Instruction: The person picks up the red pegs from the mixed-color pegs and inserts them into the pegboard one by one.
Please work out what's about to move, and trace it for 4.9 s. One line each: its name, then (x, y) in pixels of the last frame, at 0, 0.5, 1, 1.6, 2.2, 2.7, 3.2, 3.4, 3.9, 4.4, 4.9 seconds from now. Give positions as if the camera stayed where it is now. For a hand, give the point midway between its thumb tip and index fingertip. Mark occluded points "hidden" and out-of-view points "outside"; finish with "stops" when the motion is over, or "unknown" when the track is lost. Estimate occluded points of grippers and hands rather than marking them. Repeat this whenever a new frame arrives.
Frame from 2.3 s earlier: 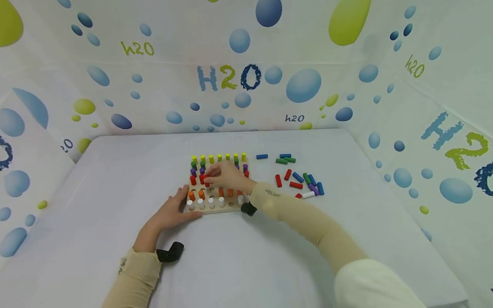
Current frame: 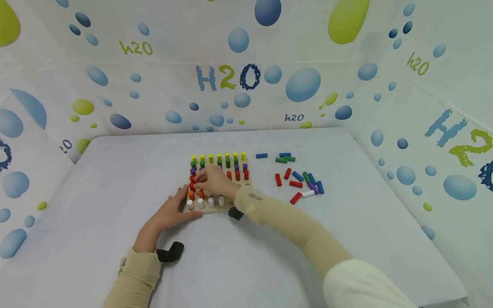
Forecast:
right hand: (188, 184) (205, 179) (229, 175) (255, 174) (269, 176) (274, 182) (274, 186) (273, 186) (270, 179) (272, 175) (273, 172)

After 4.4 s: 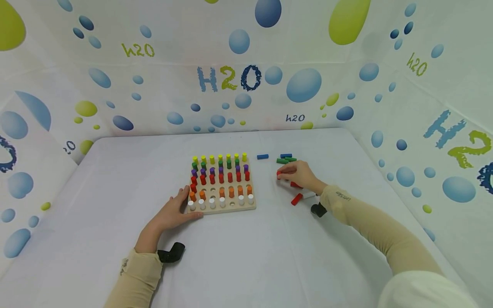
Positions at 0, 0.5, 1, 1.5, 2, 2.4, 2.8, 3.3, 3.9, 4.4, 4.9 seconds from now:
red peg: (279, 175) (279, 174) (269, 174) (249, 174) (229, 178) (213, 181) (204, 183) (203, 184) stops
right hand: (272, 175) (274, 172) (263, 171) (242, 174) (222, 177) (206, 179) (196, 181) (195, 184) (196, 186) (201, 183) (219, 179)

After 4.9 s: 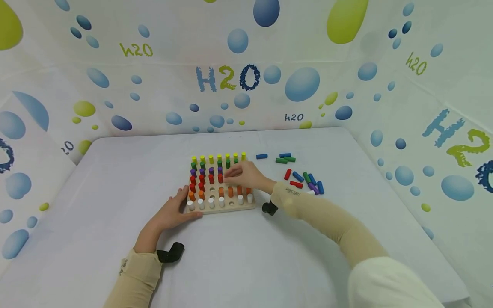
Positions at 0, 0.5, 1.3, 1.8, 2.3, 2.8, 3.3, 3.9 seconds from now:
right hand: (218, 179) (243, 173) (274, 168) (278, 173) (281, 178) (280, 180) (280, 175) (281, 165)

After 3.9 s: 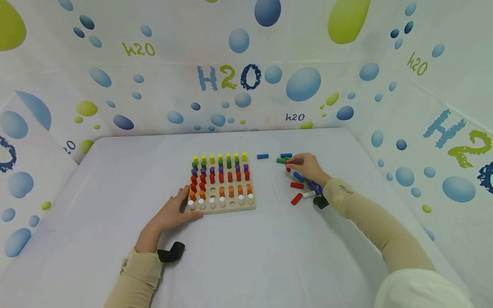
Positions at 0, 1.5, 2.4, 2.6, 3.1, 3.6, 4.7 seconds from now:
red peg: (288, 167) (250, 170) (225, 177) (221, 179) (213, 183) stops
right hand: (281, 164) (243, 169) (218, 175) (214, 176) (205, 180) (205, 183) (214, 182)

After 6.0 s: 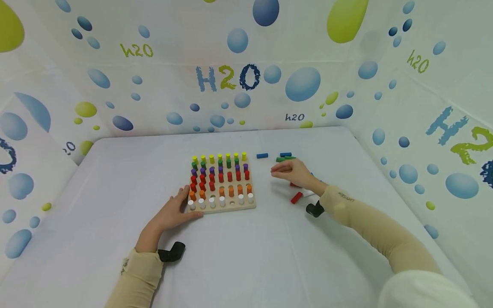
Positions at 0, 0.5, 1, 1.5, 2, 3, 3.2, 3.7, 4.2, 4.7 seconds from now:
red peg: (295, 185) (295, 185) (295, 185) (293, 183) (293, 180) (267, 170) (261, 171) (247, 171) (231, 176) (221, 179)
right hand: (266, 173) (277, 174) (284, 181) (285, 188) (285, 185) (262, 167) (256, 167) (242, 168) (225, 172) (215, 175)

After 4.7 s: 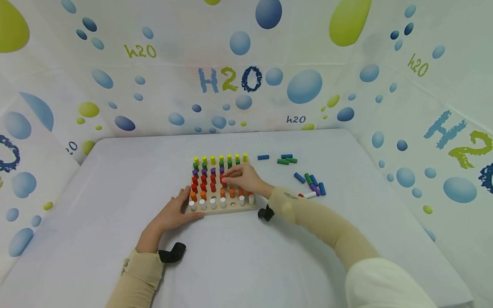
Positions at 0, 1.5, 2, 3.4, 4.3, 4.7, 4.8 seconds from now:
right hand: (218, 178) (223, 180) (248, 178) (283, 198) (286, 205) (284, 197) (285, 194)

